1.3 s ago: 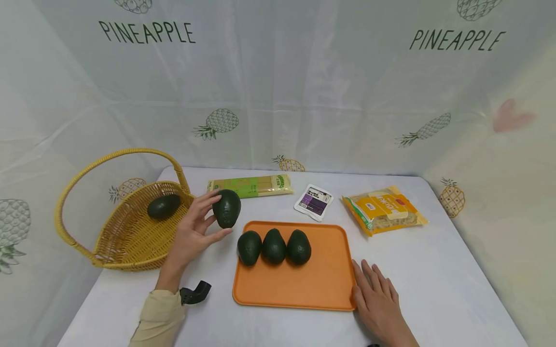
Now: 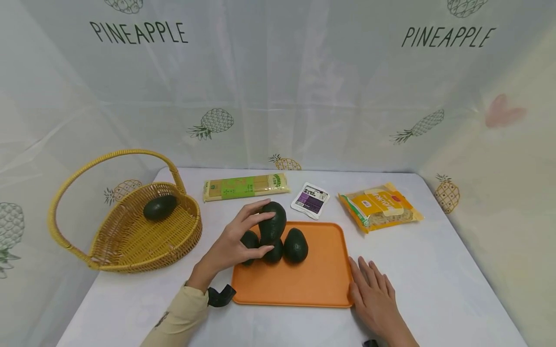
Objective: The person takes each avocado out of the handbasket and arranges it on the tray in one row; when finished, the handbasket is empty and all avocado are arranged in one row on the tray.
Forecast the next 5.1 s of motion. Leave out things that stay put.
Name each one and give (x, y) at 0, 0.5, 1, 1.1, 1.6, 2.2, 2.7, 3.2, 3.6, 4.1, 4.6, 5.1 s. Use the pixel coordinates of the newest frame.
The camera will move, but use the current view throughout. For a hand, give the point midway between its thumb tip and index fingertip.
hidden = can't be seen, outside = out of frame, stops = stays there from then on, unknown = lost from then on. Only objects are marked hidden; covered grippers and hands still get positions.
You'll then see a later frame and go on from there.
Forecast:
dark green avocado: (272, 222) (292, 230) (305, 234) (308, 235) (321, 243) stops
left hand: (274, 236) (296, 244) (311, 248) (313, 249) (328, 257) (331, 258) (327, 260) (330, 260) (330, 257) (330, 255) (321, 241) (297, 234)

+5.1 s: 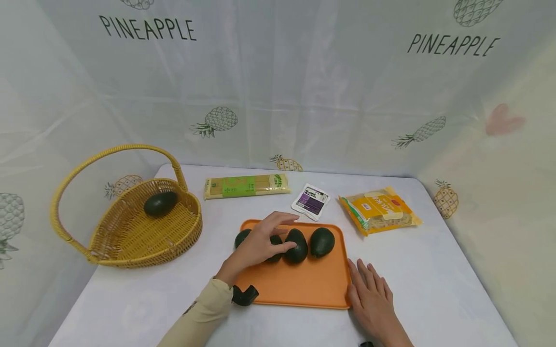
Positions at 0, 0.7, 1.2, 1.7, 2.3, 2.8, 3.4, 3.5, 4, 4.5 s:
left hand: (299, 234) (261, 217) (231, 210) (210, 210) (180, 205) (169, 209) (160, 199) (163, 198) (167, 201) (164, 204)

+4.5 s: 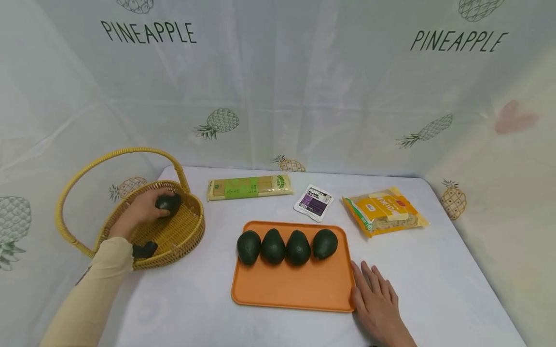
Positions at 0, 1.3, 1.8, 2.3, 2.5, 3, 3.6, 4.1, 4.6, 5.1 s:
dark green avocado: (168, 203) (163, 203) (164, 201) (178, 206) (184, 208) (203, 210) (219, 210) (229, 210) (241, 212) (258, 215)
left hand: (167, 205) (162, 201) (162, 198) (171, 202) (178, 204) (197, 206) (218, 204) (233, 214) (247, 215) (264, 216)

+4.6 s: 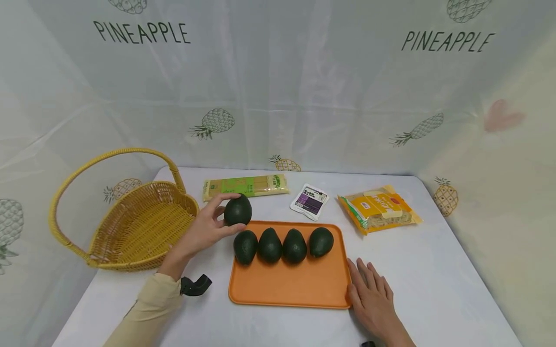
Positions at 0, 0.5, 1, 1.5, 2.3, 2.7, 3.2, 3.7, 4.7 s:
dark green avocado: (237, 211) (254, 214) (269, 220) (282, 225) (320, 237) (339, 238) (343, 243) (340, 244) (337, 241)
left hand: (243, 214) (260, 215) (277, 222) (292, 230) (336, 246) (353, 253) (359, 256) (354, 255) (350, 247)

